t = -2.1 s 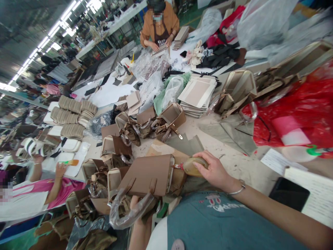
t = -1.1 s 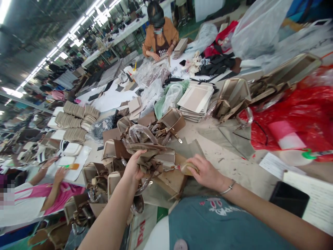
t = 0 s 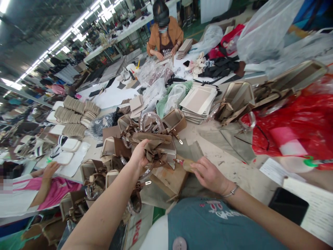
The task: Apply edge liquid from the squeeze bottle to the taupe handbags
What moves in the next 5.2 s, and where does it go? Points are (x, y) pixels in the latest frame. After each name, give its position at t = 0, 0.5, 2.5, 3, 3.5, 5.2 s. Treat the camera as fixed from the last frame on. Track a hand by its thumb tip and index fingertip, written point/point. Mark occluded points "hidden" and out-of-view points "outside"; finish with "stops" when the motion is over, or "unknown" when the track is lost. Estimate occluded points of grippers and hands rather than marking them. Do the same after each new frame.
amber squeeze bottle with red nozzle: (189, 166) (190, 160) (191, 144) (194, 142) (195, 147) (192, 159)
left hand: (153, 141)/(155, 142) (153, 139)/(155, 140) (156, 135)/(159, 133) (156, 135)/(156, 136) stops
right hand: (196, 170)/(190, 167) (197, 166)/(192, 164) (200, 152)/(194, 150) (202, 148)/(199, 143) (203, 151)/(200, 145) (197, 159)/(194, 155)

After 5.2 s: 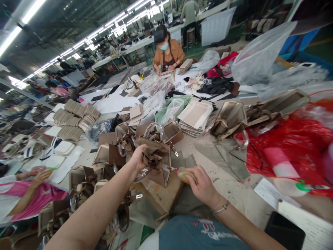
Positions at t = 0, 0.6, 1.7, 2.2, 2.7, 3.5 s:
taupe handbag with plastic-wrapped handles: (156, 160) (156, 160) hidden (127, 167) (144, 184) (143, 194)
amber squeeze bottle with red nozzle: (185, 175) (185, 173) (187, 181) (211, 187) (214, 193) (211, 204)
right hand: (190, 176)/(187, 171) (192, 180)/(186, 176) (192, 178)/(192, 173) (217, 186)/(213, 183) (220, 192)/(220, 192) (211, 192)/(212, 187)

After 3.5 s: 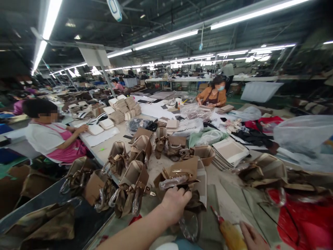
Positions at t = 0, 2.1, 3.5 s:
left hand: (181, 205)/(187, 196) (181, 193)/(187, 196) unknown
right hand: (238, 220)/(236, 220) (187, 199)/(189, 205) (201, 221)/(190, 210)

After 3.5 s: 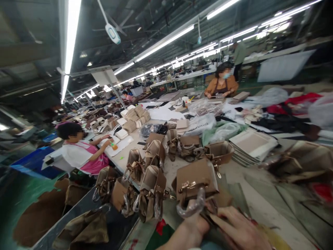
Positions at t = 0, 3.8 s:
amber squeeze bottle with red nozzle: (272, 237) (248, 212)
right hand: (225, 224)/(211, 211) (253, 211)/(248, 199)

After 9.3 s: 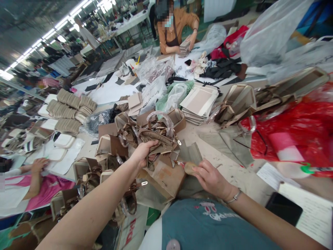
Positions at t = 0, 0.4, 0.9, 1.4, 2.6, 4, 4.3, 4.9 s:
taupe handbag with plastic-wrapped handles: (159, 145) (155, 150) (150, 161) (145, 173) (155, 163) (158, 160) stops
amber squeeze bottle with red nozzle: (191, 169) (191, 169) (191, 182) (191, 197) (187, 178) (189, 175) (188, 178) (194, 165)
left hand: (158, 142)/(158, 147) (154, 147)/(151, 154) unknown

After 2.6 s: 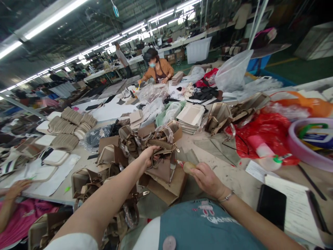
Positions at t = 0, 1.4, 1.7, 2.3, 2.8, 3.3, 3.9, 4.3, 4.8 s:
amber squeeze bottle with red nozzle: (189, 167) (190, 167) (190, 170) (194, 155) (193, 155) (195, 152) (195, 152) (195, 152) (199, 155)
right hand: (195, 175)/(190, 172) (196, 173)/(191, 172) (195, 176)/(190, 175) (200, 161)/(195, 157) (199, 161)/(195, 156) (200, 159)/(197, 154) (200, 158)/(197, 154) (200, 158)/(198, 153) (202, 157)/(201, 153)

